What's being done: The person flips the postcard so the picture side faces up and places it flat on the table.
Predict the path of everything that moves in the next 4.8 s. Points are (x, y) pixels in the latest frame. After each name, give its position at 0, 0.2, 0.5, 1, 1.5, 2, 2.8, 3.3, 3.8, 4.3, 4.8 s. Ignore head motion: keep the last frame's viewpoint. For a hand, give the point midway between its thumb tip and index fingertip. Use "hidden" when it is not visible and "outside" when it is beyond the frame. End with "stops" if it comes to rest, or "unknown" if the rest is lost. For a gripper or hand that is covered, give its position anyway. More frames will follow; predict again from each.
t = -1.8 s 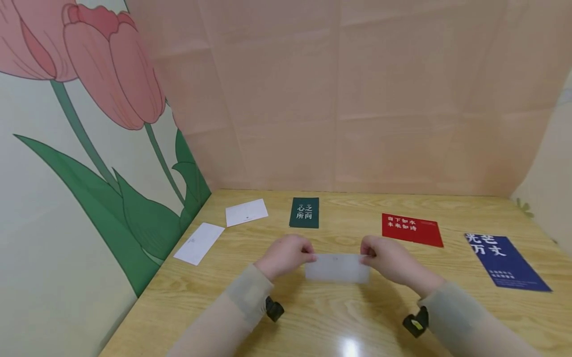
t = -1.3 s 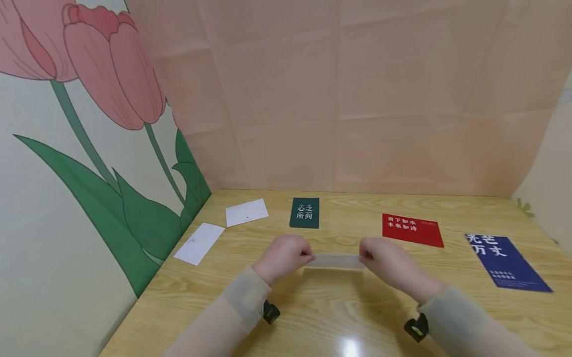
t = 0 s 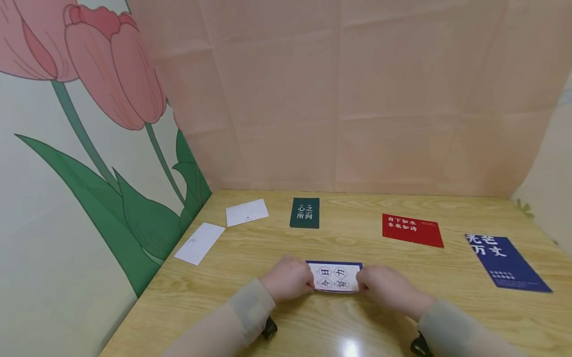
left hand: (324, 291) (324, 293) (324, 294) (324, 297) (323, 297) (323, 295) (324, 287) (329, 291) (341, 284) (346, 281) (343, 275)
right hand: (371, 293) (372, 295) (371, 299) (372, 302) (370, 303) (362, 294) (361, 303) (357, 309) (350, 316) (349, 317) (349, 320)

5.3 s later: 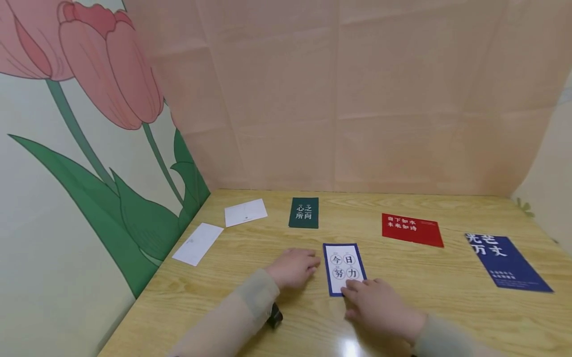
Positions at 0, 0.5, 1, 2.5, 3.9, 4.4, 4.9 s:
blue-bordered white postcard: (345, 269) (351, 248) (351, 235) (351, 220) stops
red postcard with white back: (198, 244) (198, 244) (198, 244) (208, 254) (320, 282) (333, 293) (335, 295)
left hand: (330, 266) (312, 256) (284, 242) (233, 263) (342, 310) (353, 324) unknown
right hand: (354, 305) (359, 280) (359, 261) (356, 241) (356, 240) (358, 242) (365, 272)

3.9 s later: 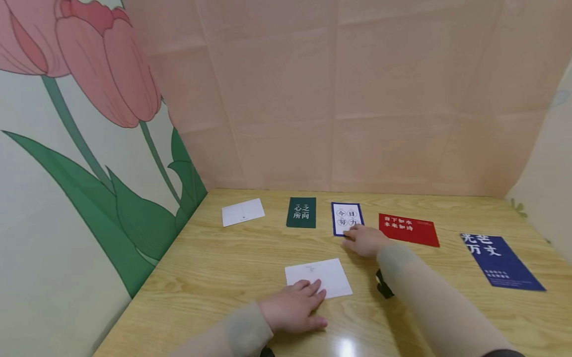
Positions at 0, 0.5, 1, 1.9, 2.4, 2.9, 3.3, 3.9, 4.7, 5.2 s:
red postcard with white back: (318, 281) (330, 292) (333, 293) (338, 296) stops
left hand: (339, 309) (350, 323) unknown
right hand: (353, 240) (355, 242) (362, 271) (364, 286) stops

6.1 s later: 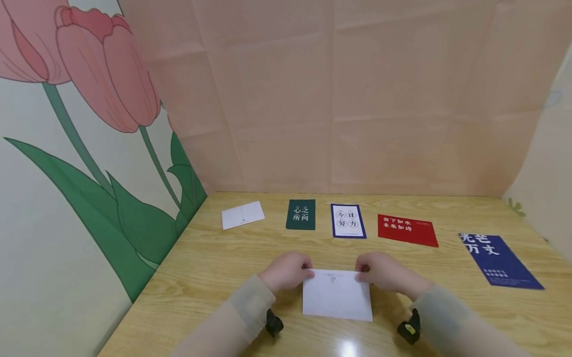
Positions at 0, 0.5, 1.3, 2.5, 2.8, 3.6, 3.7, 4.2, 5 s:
red postcard with white back: (337, 295) (336, 282) (334, 270) (331, 280) stops
left hand: (324, 276) (323, 268) (320, 271) (322, 295) (322, 300) (322, 302) (322, 302) (323, 302) (316, 283)
right hand: (367, 279) (368, 271) (369, 275) (369, 302) (368, 305) (368, 305) (368, 305) (368, 307) (360, 305)

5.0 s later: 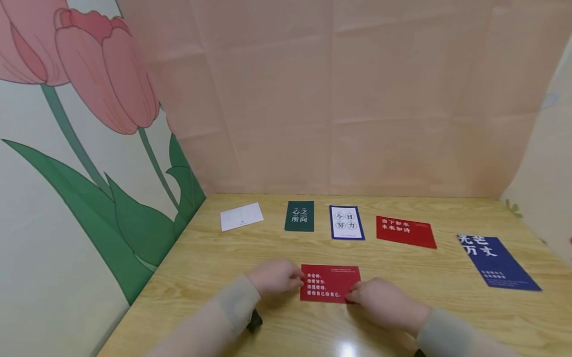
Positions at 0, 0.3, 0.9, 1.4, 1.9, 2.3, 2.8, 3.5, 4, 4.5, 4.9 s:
red postcard with white back: (330, 284) (330, 283) (330, 284) (330, 284) (327, 279) (312, 264) (301, 252) stops
white postcard with small dark mark: (241, 216) (241, 216) (241, 216) (242, 216) (240, 216) (239, 220) (235, 232) (234, 267) (252, 289) (282, 293) (309, 294)
left hand: (314, 284) (288, 250) (256, 234) (253, 229) (253, 230) (250, 235) (244, 250) (241, 292) (257, 319) (289, 324) (316, 328)
right hand: (359, 307) (360, 307) (360, 307) (359, 307) (357, 305) (341, 288) (328, 271) (325, 267) (326, 263) (327, 265) (342, 281)

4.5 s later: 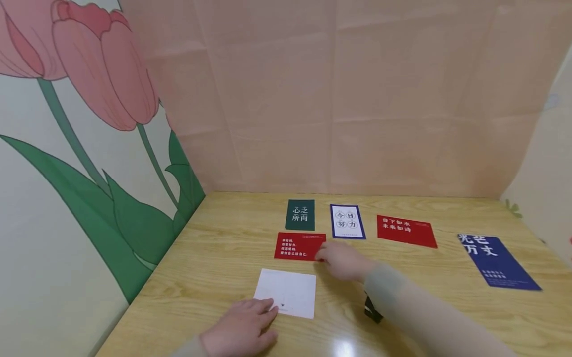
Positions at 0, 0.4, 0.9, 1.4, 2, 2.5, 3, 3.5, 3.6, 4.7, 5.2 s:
white postcard with small dark mark: (285, 293) (313, 294) (342, 299) (352, 304) (351, 304) (352, 304) (352, 305) (352, 304) (352, 304) (344, 287) (341, 271)
left hand: (290, 324) (318, 328) (352, 337) (358, 340) (339, 296) (340, 290) (338, 291) (340, 290) (340, 292) (335, 270) (330, 268)
right hand: (328, 264) (344, 280) (365, 291) (377, 296) (376, 295) (377, 295) (377, 295) (375, 294) (375, 294) (374, 277) (372, 273)

